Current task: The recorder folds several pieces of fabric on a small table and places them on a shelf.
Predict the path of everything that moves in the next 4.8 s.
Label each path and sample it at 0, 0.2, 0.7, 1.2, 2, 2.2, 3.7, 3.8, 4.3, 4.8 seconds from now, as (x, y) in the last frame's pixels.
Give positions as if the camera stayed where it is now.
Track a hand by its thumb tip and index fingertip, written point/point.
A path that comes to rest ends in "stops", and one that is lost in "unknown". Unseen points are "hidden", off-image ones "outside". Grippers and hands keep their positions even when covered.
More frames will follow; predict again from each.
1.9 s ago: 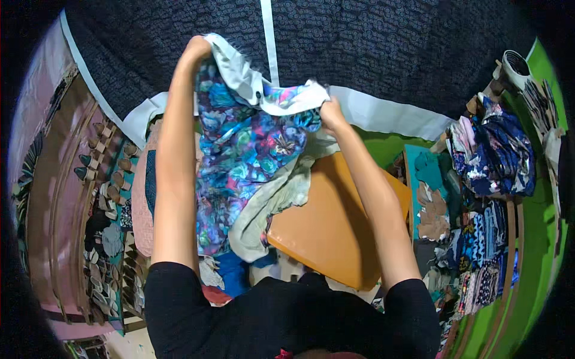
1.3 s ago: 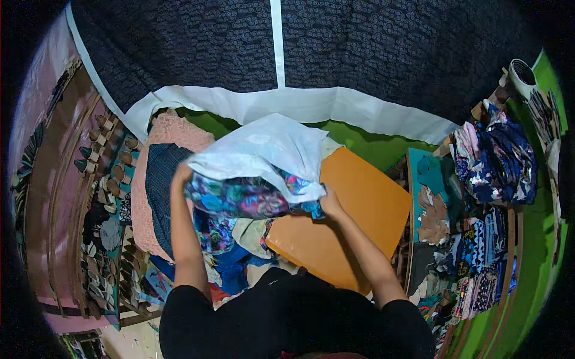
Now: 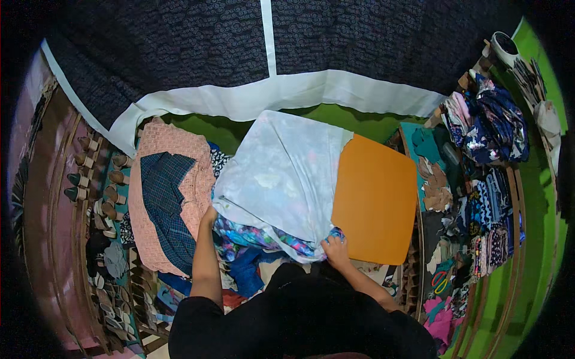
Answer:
blue floral fabric with white backing: (279, 188) (283, 197) (295, 211) (277, 212) (318, 89) (360, 55) (341, 171) (341, 142) (383, 292) (340, 279)
left hand: (223, 204)/(221, 204) (229, 226)/(228, 225) (245, 252)/(247, 250) (223, 264)/(224, 261) (312, 10)/(317, 8) outside (280, 173)/(287, 168) (266, 114)/(281, 110) (180, 308)/(165, 291) (236, 323)/(237, 320)
right hand: (327, 248)/(324, 242) (338, 259)/(335, 255) (357, 262)/(355, 257) (305, 265)/(299, 259) (332, 129)/(330, 120) (368, 86)/(368, 82) (412, 190)/(405, 190) (427, 156)/(423, 154) (488, 258)/(490, 252) (403, 298)/(403, 294)

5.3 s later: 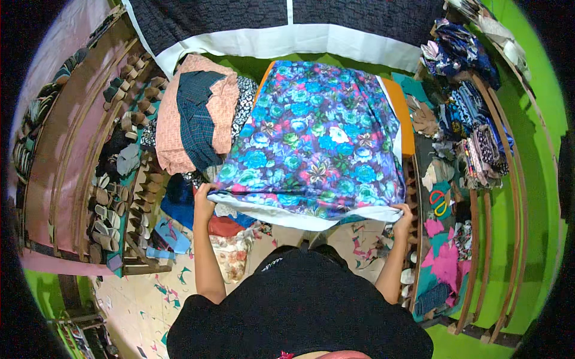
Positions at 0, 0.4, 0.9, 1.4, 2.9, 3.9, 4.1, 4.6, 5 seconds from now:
blue floral fabric with white backing: (316, 144) (310, 154) (312, 155) (311, 155) (273, 143) (279, 142) (280, 142) (283, 138) (288, 117)
left hand: (214, 197)/(216, 189) (206, 204)/(206, 197) (221, 218)/(222, 207) (219, 204)/(217, 207) (236, 211)/(240, 207) (245, 218)/(239, 207) (251, 220)/(252, 213) (266, 204)/(270, 201) (279, 94)/(283, 92)
right hand: (396, 212)/(395, 206) (394, 229)/(395, 225) (394, 232)/(392, 225) (381, 221)/(376, 218) (245, 225)/(239, 212) (275, 218)/(277, 222) (266, 212)/(272, 209) (290, 200)/(284, 205) (294, 156)/(277, 162)

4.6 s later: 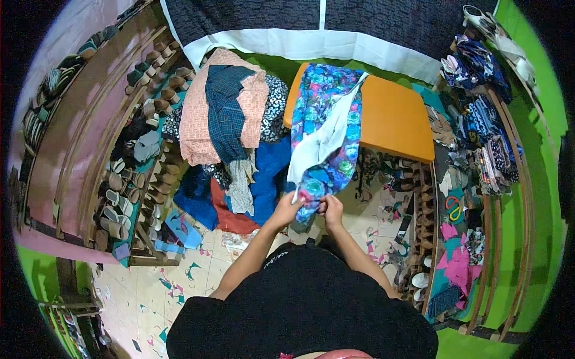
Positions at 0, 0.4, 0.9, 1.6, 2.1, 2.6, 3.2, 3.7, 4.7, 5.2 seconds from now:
blue floral fabric with white backing: (323, 135) (331, 114) (369, 71) (367, 22) (361, 31) (374, 52) (361, 131) (356, 144) (365, 148) (377, 92)
left hand: (304, 197)/(307, 194) (330, 91)/(333, 90) (331, 58)/(330, 55) outside (321, 17)/(324, 17) (326, 45)/(325, 42) (329, 177)/(323, 173) (315, 201)/(313, 198) (303, 181)/(305, 179) (348, 31)/(352, 35)
right hand: (324, 196)/(317, 200) (331, 153)/(313, 158) (413, 77)/(406, 74) (406, 16)/(401, 14) (389, 25)/(386, 29) (423, 52)/(421, 51) (399, 172)/(397, 173) (392, 202)/(390, 202) (409, 214)/(408, 216) (430, 77)/(422, 78)

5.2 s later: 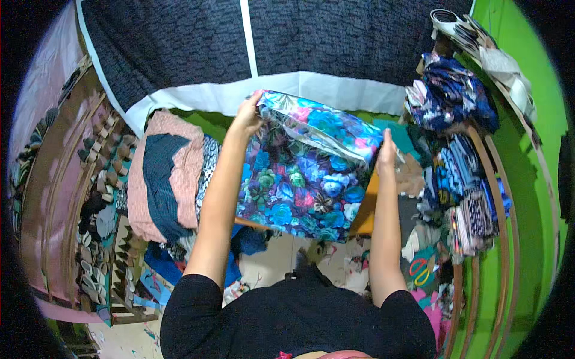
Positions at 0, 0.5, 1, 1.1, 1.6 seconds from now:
blue floral fabric with white backing: (305, 171) (299, 168) (301, 168) (303, 171) (284, 219)
left hand: (261, 93)/(267, 96) (256, 192)/(240, 192) (263, 183)/(263, 186) (262, 193)/(263, 194) (227, 269)/(234, 267)
right hand: (385, 131)/(374, 132) (336, 192)/(351, 182) (338, 208)/(347, 207) (340, 218)/(350, 215) (327, 299)/(339, 290)

